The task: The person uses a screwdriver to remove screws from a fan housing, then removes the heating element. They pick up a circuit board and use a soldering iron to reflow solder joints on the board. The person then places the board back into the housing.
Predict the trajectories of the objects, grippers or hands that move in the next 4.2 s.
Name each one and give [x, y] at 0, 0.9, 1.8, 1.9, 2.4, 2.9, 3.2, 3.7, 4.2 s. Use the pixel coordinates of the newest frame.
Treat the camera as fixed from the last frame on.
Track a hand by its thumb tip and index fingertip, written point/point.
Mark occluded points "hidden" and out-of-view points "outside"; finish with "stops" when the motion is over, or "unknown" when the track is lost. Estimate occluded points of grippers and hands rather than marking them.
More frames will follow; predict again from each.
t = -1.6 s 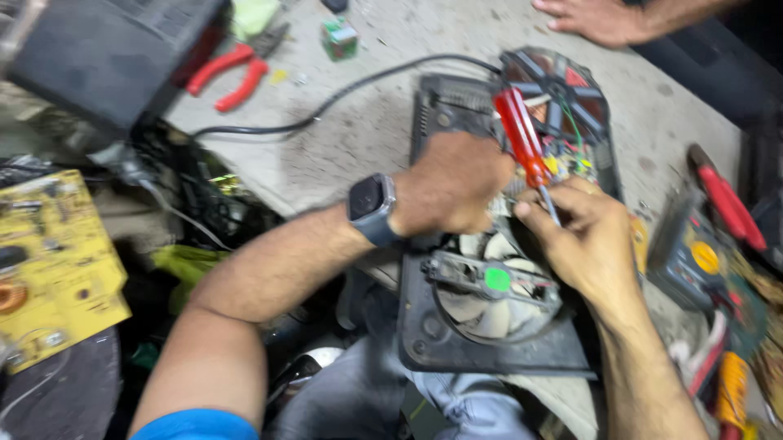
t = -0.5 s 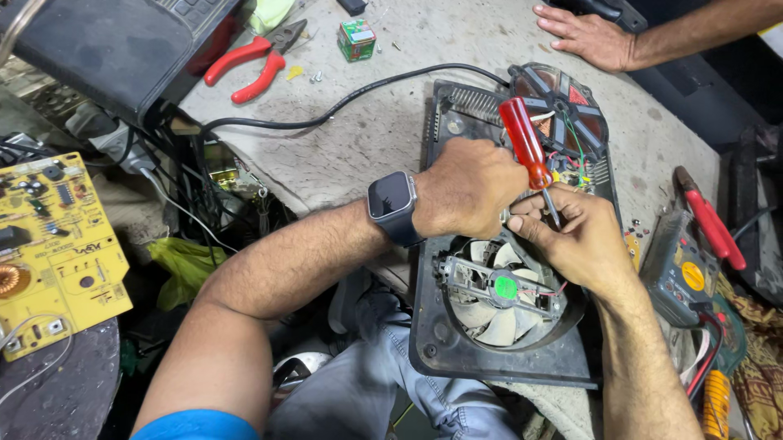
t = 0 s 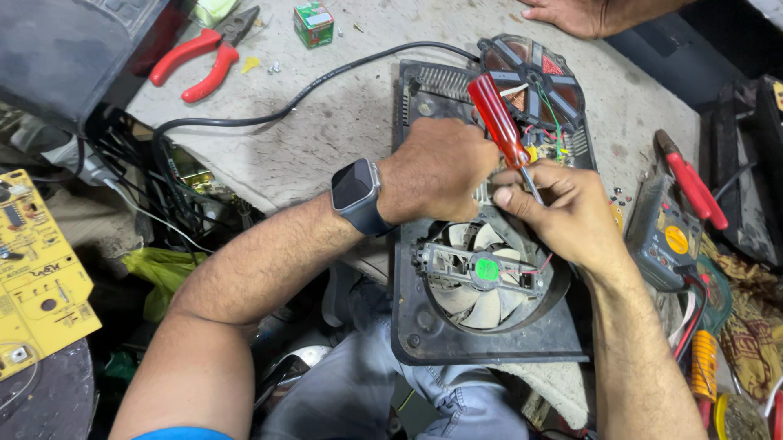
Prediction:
red-handled screwdriver: [503, 132] [689, 141] [634, 120] [630, 119] [608, 120] [597, 116] [620, 112] [614, 108] [601, 112]
left hand: [468, 201]/[474, 172] [453, 200]/[455, 172] [457, 195]/[448, 168] [458, 195]/[449, 167] [448, 192]/[451, 167] [455, 201]/[471, 162] [459, 194]/[470, 166] [464, 189]/[471, 165] [458, 193]/[466, 168]
right hand: [500, 198]/[498, 183] [583, 155]/[614, 162] [548, 143]/[576, 143] [546, 144]/[570, 142] [529, 139]/[550, 138] [515, 152]/[539, 158] [528, 150]/[533, 152] [531, 155]/[549, 156] [521, 159]/[524, 153]

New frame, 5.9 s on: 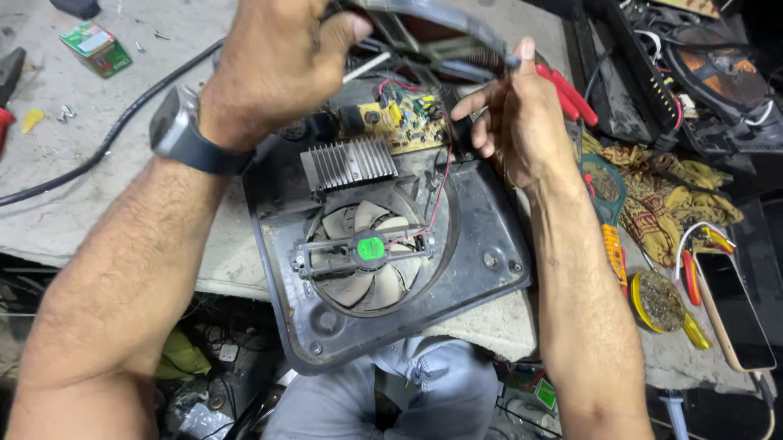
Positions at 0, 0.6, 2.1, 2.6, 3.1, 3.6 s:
round copper induction coil: [422, 37] [394, 86] [381, 129] [391, 126] stops
left hand: [354, 32]/[363, 17] [326, 88]/[341, 64] [329, 167]/[332, 111] [339, 146]/[325, 57] [326, 150]/[344, 50] [329, 158]/[332, 79]
right hand: [528, 53]/[482, 74] [468, 78]/[444, 87] [435, 121]/[434, 99] [446, 117]/[437, 100] [444, 119]/[435, 97] [445, 122]/[441, 101]

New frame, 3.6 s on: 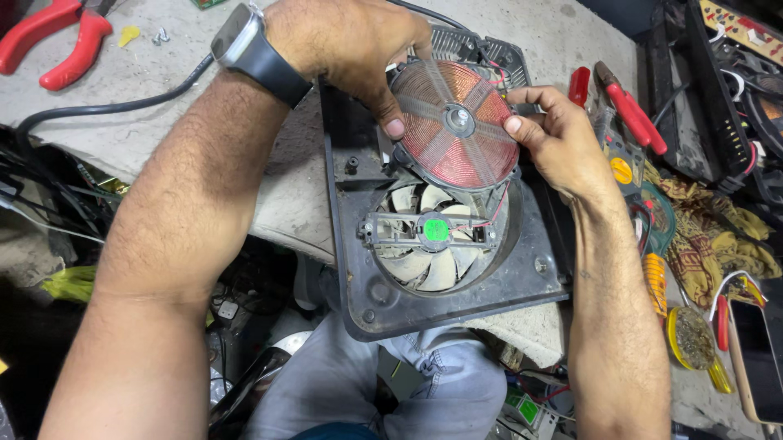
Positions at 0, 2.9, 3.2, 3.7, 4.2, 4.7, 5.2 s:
red-handled screwdriver: [579, 87] outside [773, 61] [773, 71] outside [714, 55] [650, 57]
round copper induction coil: [458, 120] [440, 106] stops
small metal screw: hidden hidden [497, 113] [501, 111] [510, 111] [506, 144] [514, 165]
left hand: [392, 134]/[409, 57] [455, 5]/[446, 8] [486, 110]/[500, 97] [490, 116]/[509, 106] [499, 118]/[523, 105] [498, 152]/[517, 133] [503, 165]/[521, 148]
right hand: [507, 122]/[506, 101] [678, 70]/[684, 71] [603, 81]/[637, 74] [594, 91]/[638, 81] [605, 87]/[649, 75] [566, 109]/[595, 96] [548, 116]/[570, 106]

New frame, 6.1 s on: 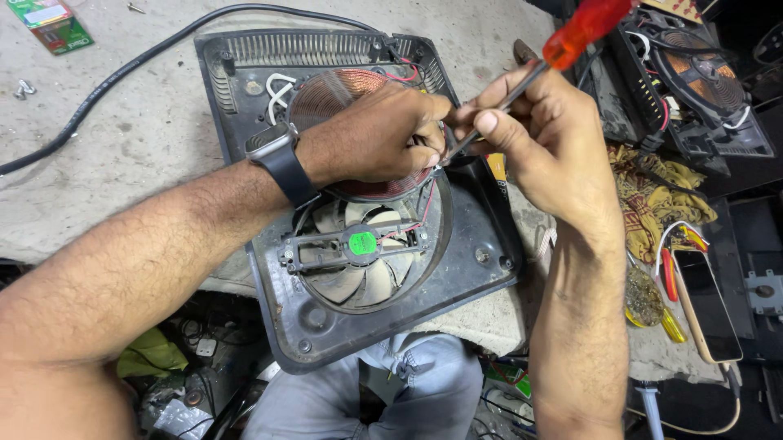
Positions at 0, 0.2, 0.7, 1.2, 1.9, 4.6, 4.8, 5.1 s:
red-handled screwdriver: [554, 56] [560, 71] [561, 66] [551, 61] [553, 65] [556, 62] [556, 72] [555, 55]
left hand: [431, 152]/[438, 140] [426, 152]/[443, 146] [425, 156]/[443, 138] [428, 182]/[443, 139] [448, 165]/[422, 168] unknown
right hand: [475, 118]/[486, 108] [473, 117]/[491, 120] [480, 114]/[497, 120] [481, 108]/[488, 109] [623, 43]/outside [595, 30]/[597, 22] [582, 25]/[597, 15] [595, 4]/outside

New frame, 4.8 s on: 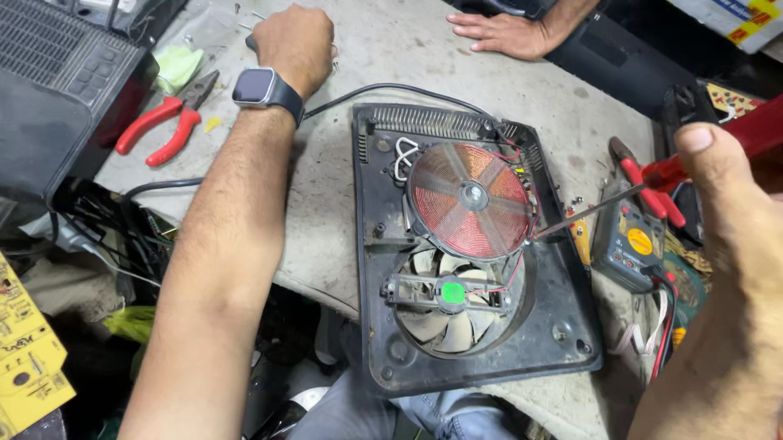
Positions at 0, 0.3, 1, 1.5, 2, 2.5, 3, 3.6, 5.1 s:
red-handled screwdriver: [661, 177] [667, 167] [653, 170] [746, 204] [659, 171] [709, 177] [582, 163] [569, 141] [531, 84]
right hand: [694, 143]/[709, 135] [715, 134]/outside [671, 161]/[756, 59] [682, 162]/[677, 144] [595, 170]/[611, 161] [652, 176]/[670, 167] [625, 152]/[764, 58] [604, 145]/[719, 21] [577, 22]/outside

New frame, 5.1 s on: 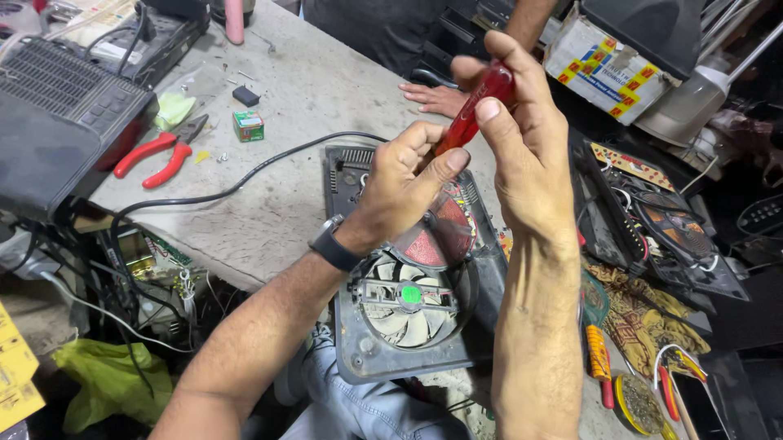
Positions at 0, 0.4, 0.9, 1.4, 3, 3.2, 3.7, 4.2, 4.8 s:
red-handled screwdriver: [460, 131] [463, 130] [464, 132] [462, 140] [413, 192] [421, 186] [442, 169] [465, 151] hidden
left hand: [463, 155]/[469, 144] [444, 148]/[454, 146] [439, 135]/[459, 150] [455, 88]/[476, 135] [462, 96]/[451, 147] [501, 160]/[476, 168] [487, 158]/[496, 145] [469, 135]/[456, 133] [515, 183]/[501, 161]
right hand: [483, 91]/[492, 50] [476, 105]/[493, 52] [501, 96]/[475, 66] [504, 99]/[462, 77] [487, 102]/[475, 126] [505, 130]/[484, 135] [548, 151]/[504, 115] [424, 40]/[391, 44] [414, 54]/[421, 75]

